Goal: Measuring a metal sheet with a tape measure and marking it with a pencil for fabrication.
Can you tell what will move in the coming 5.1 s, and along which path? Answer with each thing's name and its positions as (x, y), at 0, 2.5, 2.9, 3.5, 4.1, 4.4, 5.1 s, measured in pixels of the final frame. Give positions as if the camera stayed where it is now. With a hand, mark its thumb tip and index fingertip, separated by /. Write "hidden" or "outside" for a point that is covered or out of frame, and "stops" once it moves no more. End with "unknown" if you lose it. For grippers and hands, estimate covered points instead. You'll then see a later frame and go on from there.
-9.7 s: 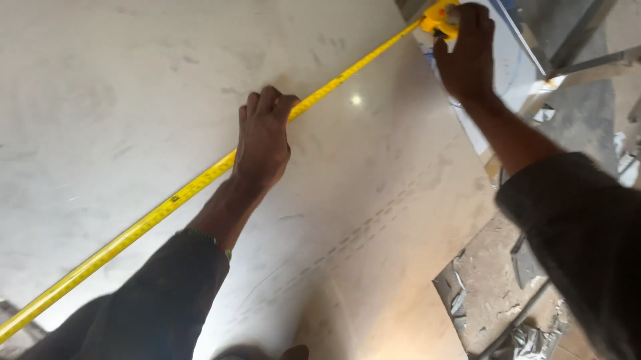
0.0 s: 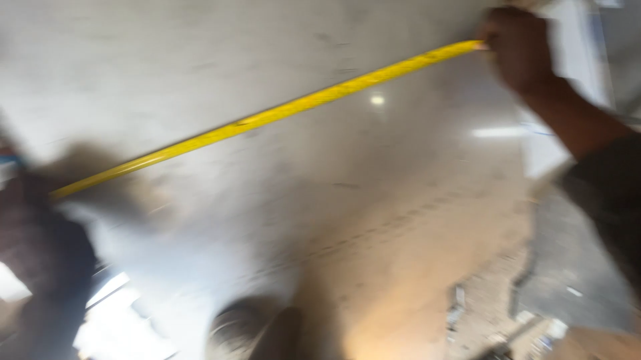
yellow tape measure with red strap: (488, 42) (513, 39) (514, 51) (518, 61) (434, 106) (417, 134) (418, 144)
right hand: (488, 41)/(484, 45) (483, 49)/(507, 32) (488, 61)/(506, 37) (502, 66)/(510, 45) (424, 99)/(420, 92) (399, 126)/(401, 118) (408, 135)/(407, 129)

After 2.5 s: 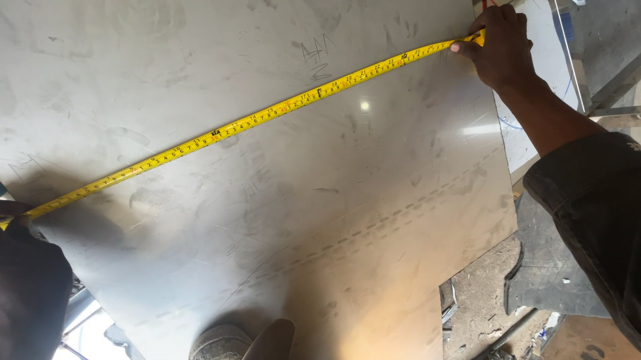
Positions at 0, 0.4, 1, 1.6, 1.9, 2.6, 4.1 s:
yellow tape measure with red strap: (481, 38) (478, 48) (482, 58) (405, 105) (391, 133) (393, 142) (386, 141)
right hand: (454, 49)/(475, 32) (459, 60)/(474, 37) (471, 64)/(476, 44) (396, 99)/(392, 92) (374, 126)/(376, 119) (384, 135)/(383, 129) (380, 132)/(379, 126)

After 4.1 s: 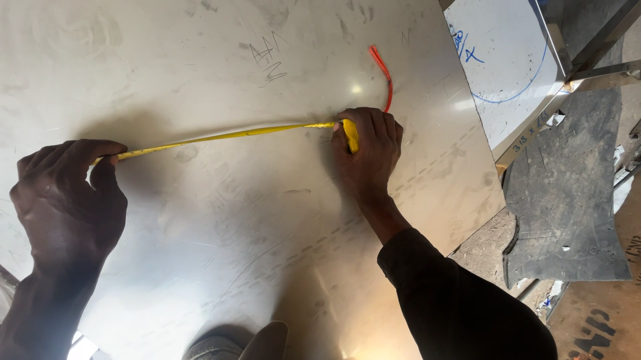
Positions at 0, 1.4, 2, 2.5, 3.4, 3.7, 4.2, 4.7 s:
yellow tape measure with red strap: (350, 134) (350, 134) (349, 133) (343, 138) (343, 140) (340, 143) (333, 147) (332, 149)
right hand: (343, 125)/(342, 119) (342, 125)/(341, 119) (340, 125)/(340, 119) (335, 130)/(335, 124) (333, 132)/(332, 127) (330, 135)/(330, 129) (323, 139)/(322, 134) (324, 139)/(322, 134)

